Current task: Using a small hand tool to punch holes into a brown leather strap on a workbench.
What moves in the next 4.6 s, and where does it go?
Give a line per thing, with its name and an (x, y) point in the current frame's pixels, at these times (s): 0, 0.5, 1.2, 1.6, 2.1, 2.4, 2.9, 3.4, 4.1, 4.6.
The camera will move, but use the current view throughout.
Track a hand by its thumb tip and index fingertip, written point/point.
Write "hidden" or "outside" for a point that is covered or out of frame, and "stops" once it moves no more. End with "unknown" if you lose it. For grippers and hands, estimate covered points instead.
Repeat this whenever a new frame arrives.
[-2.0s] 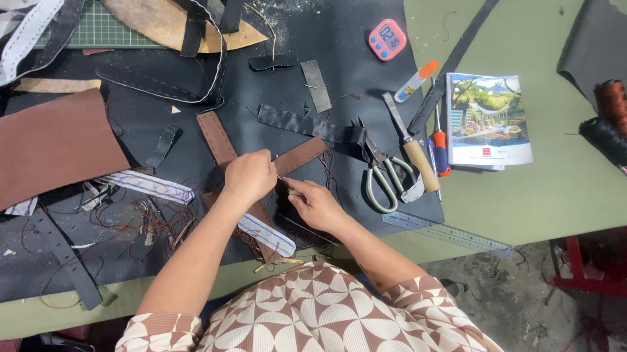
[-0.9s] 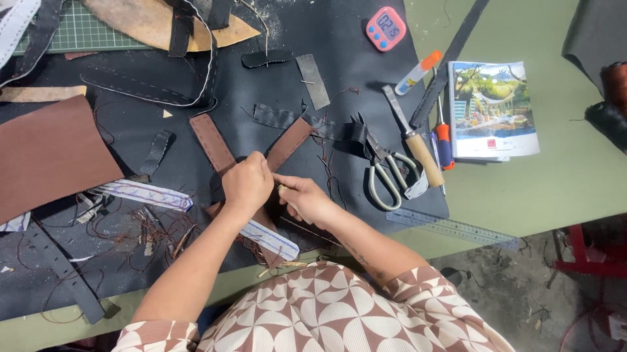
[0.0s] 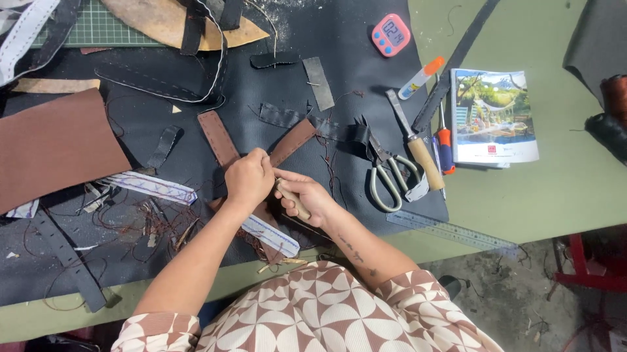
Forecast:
small wooden-handled awl: (287, 195) (288, 194) (283, 182) (284, 182) (283, 182) (283, 183) (282, 184) (282, 184) (284, 183) (287, 184)
left hand: (265, 159)/(264, 162) (265, 160)/(264, 163) (266, 157)/(264, 148) (266, 163)/(256, 154) (266, 168)/(262, 164) (263, 165)/(263, 158) (261, 162)/(264, 159) (261, 162)/(265, 161) (263, 163)/(266, 164) (267, 170)/(262, 171)

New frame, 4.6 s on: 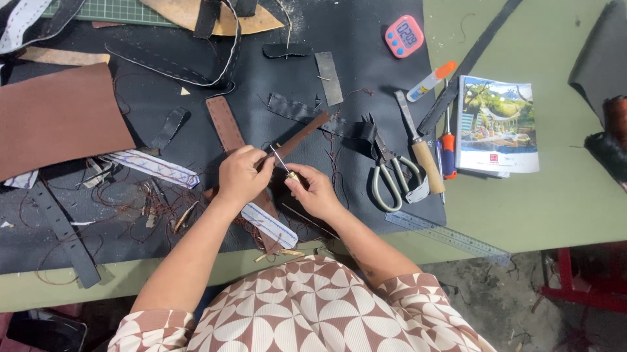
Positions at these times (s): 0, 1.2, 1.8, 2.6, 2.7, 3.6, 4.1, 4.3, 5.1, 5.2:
left hand: (272, 159)/(267, 160) (273, 152)/(273, 154) (269, 146)/(270, 147) (273, 139)/(274, 140) (266, 137)/(269, 137) (274, 160)/(277, 147) (269, 155)/(277, 150) stops
right hand: (288, 179)/(286, 167) (289, 179)/(286, 168) (290, 180)/(286, 168) (290, 180)/(286, 170) (290, 181)/(286, 169) (289, 182)/(287, 171) (286, 186)/(279, 176) (285, 188)/(277, 178) (293, 191)/(287, 180) (290, 187)/(289, 173)

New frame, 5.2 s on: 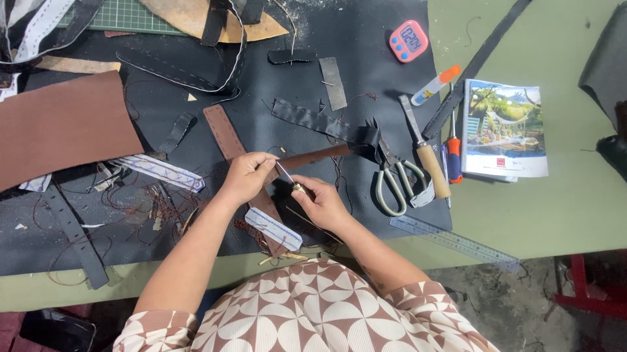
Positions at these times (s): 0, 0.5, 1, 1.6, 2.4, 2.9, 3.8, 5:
left hand: (270, 156)/(279, 156) (277, 158)/(283, 158) (276, 159)/(281, 160) (272, 155)/(277, 161) (269, 154)/(273, 157) (270, 153)/(273, 153) (268, 155)/(267, 158) (270, 160)/(274, 156)
right hand: (293, 191)/(292, 177) (295, 195)/(292, 176) (299, 197)/(289, 183) (297, 194)/(291, 178) (290, 193)/(286, 173) (282, 185)/(283, 171) (281, 187)/(275, 167) (293, 186)/(296, 173)

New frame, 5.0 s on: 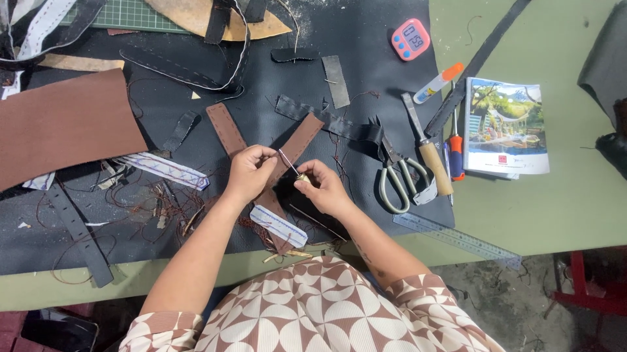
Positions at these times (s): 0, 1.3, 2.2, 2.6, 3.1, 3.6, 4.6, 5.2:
brown leather strap: (276, 168) (277, 166) (282, 167) (281, 171) (287, 185) (308, 135) (280, 149) (272, 153)
small wooden-handled awl: (301, 177) (317, 158) (313, 166) (300, 167) (314, 178) (337, 173) (308, 182) (307, 177)
left hand: (275, 158)/(278, 154) (274, 161)/(279, 157) (281, 162)/(282, 159) (277, 157)/(278, 172) (287, 182)/(291, 178) (295, 156)/(295, 156) (279, 162)/(274, 134) (279, 165)/(275, 145)
right hand: (297, 184)/(300, 171) (313, 161)/(315, 154) (293, 166)/(296, 151) (285, 172)/(283, 154) (303, 182)/(304, 178) (319, 170)/(325, 165) (298, 188)/(302, 168) (305, 183)/(303, 169)

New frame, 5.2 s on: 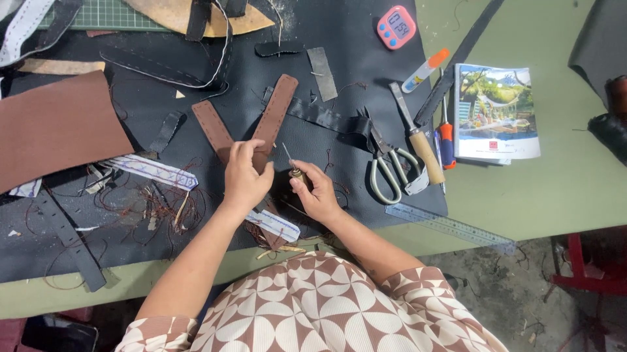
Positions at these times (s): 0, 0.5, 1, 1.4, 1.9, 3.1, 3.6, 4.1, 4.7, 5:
brown leather strap: (260, 150) (257, 145) (260, 147) (259, 148) (259, 148) (262, 149) (266, 151) (263, 149) (256, 143) (250, 139)
small wooden-handled awl: (296, 172) (292, 172) (286, 175) (286, 175) (286, 175) (284, 174) (283, 174) (278, 173) stops
left hand: (268, 162)/(262, 141) (257, 151)/(260, 147) (260, 154)/(263, 144) (259, 154)/(262, 148) (259, 153)/(263, 146) (257, 149)/(262, 144) (257, 147)/(261, 149) (255, 146)/(257, 150) (252, 143)/(249, 133) (244, 145)/(245, 140)
right hand: (294, 178)/(292, 164) (292, 179)/(289, 159) (286, 180)/(280, 164) (287, 180)/(281, 165) (286, 181)/(281, 165) (284, 179)/(276, 163) (280, 178)/(273, 163) (275, 177)/(267, 160) (274, 174)/(266, 158) (279, 174)/(272, 158)

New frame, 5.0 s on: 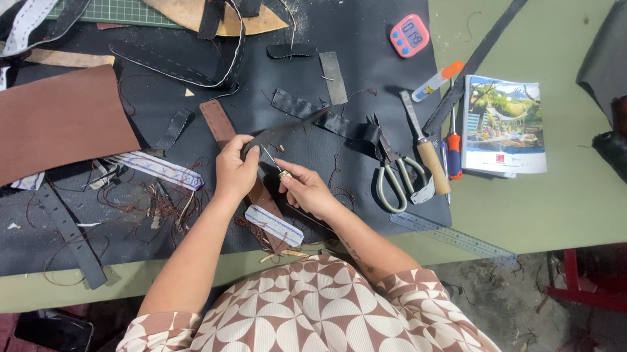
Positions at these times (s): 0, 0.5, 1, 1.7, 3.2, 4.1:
brown leather strap: (258, 141) (259, 146) (259, 147) (260, 148) (268, 149) (269, 149)
right hand: (286, 177)/(278, 161) (284, 181)/(277, 163) (283, 181)/(276, 163) (284, 180)/(276, 163) (282, 181)/(276, 166) (275, 171)/(268, 159)

